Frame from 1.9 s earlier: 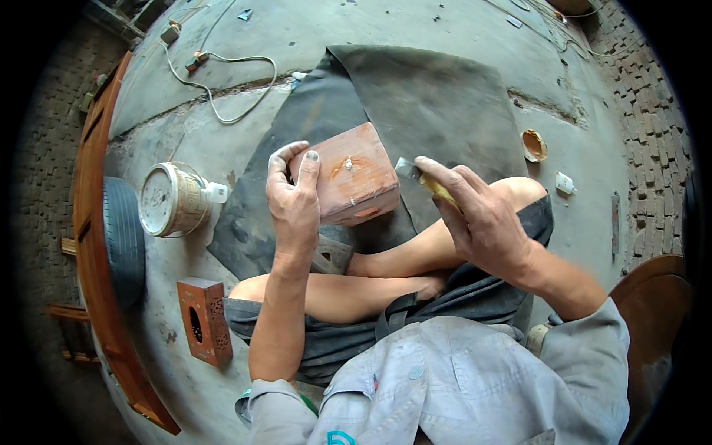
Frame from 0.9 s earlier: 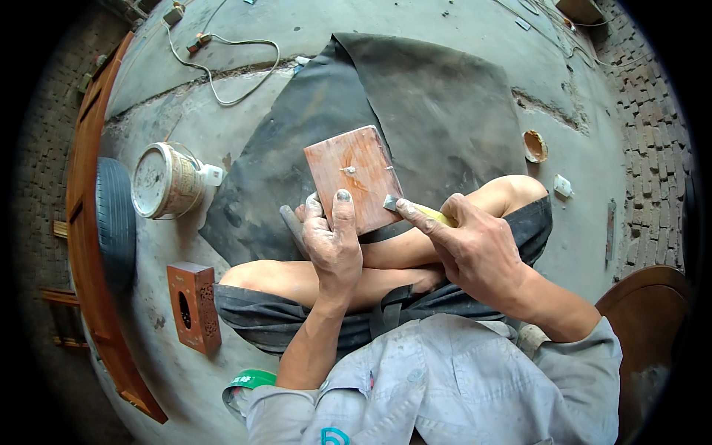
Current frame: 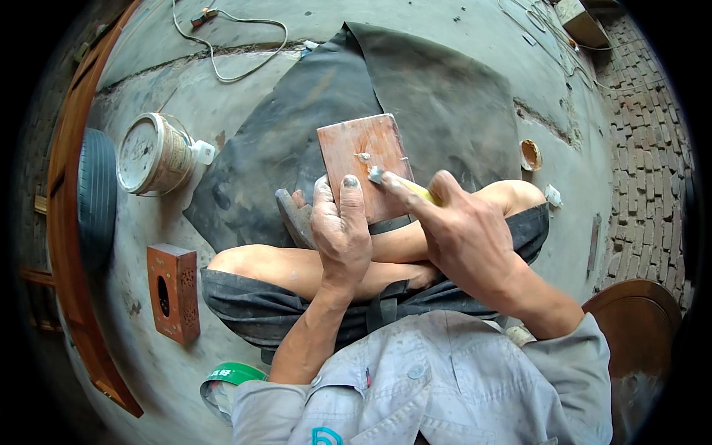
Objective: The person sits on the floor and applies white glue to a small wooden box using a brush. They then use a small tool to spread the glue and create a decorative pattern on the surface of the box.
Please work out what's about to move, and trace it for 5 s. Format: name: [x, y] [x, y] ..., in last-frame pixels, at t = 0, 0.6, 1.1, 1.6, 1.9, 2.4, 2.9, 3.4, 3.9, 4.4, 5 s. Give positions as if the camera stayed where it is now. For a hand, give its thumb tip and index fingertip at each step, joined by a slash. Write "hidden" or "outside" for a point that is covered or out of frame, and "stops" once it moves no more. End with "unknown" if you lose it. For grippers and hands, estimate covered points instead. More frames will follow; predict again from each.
yellow-handled metal scraper: [406, 186] [406, 176] [413, 189] [413, 198] [416, 196] [414, 181] [397, 164] [413, 184] [425, 197] [424, 196] [421, 192]
right hand: [435, 224]/[397, 178] [427, 220]/[399, 172] [426, 218]/[399, 170] [425, 224]/[399, 179] [422, 219]/[399, 173] [425, 216]/[401, 170] [415, 205]/[390, 160] [434, 220]/[405, 177] [435, 228]/[409, 184] [436, 225]/[410, 183] [430, 221]/[407, 178]

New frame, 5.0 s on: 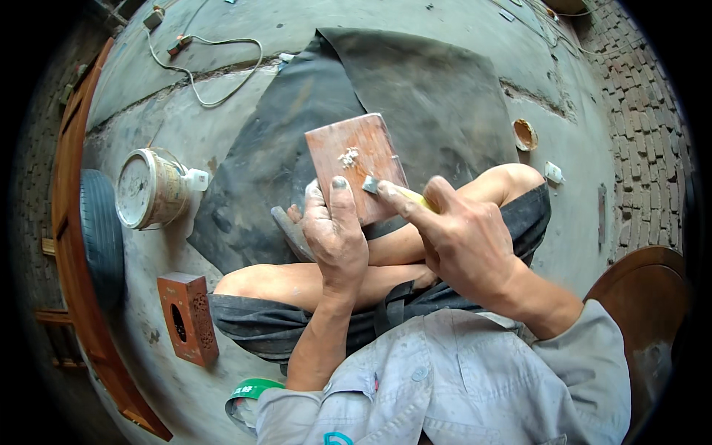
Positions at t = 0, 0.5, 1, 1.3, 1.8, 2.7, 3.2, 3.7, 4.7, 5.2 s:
small plain wooden box: [355, 168] [351, 169] [349, 168] [354, 169] [351, 168] [356, 180] [343, 183] stops
yellow-handled metal scraper: [404, 194] [402, 189] [421, 198] [408, 189] [385, 169] [387, 171] [418, 174] [415, 170] [382, 164] [386, 155]
left hand: [335, 182]/[347, 180] [336, 184]/[344, 184] [331, 183]/[342, 184] [334, 183]/[345, 183] [334, 182]/[345, 179] [301, 162]/[327, 182] [318, 142]/[327, 169] [310, 143]/[322, 166] [318, 148]/[328, 160] [317, 146]/[327, 161]
right hand: [418, 221]/[387, 182] [415, 218]/[388, 179] [447, 230]/[408, 194] [430, 227]/[397, 186] [410, 209]/[381, 169] [402, 193]/[380, 178] [441, 192]/[390, 171] [440, 185]/[384, 173] [423, 173]/[365, 171] [423, 159]/[369, 165]

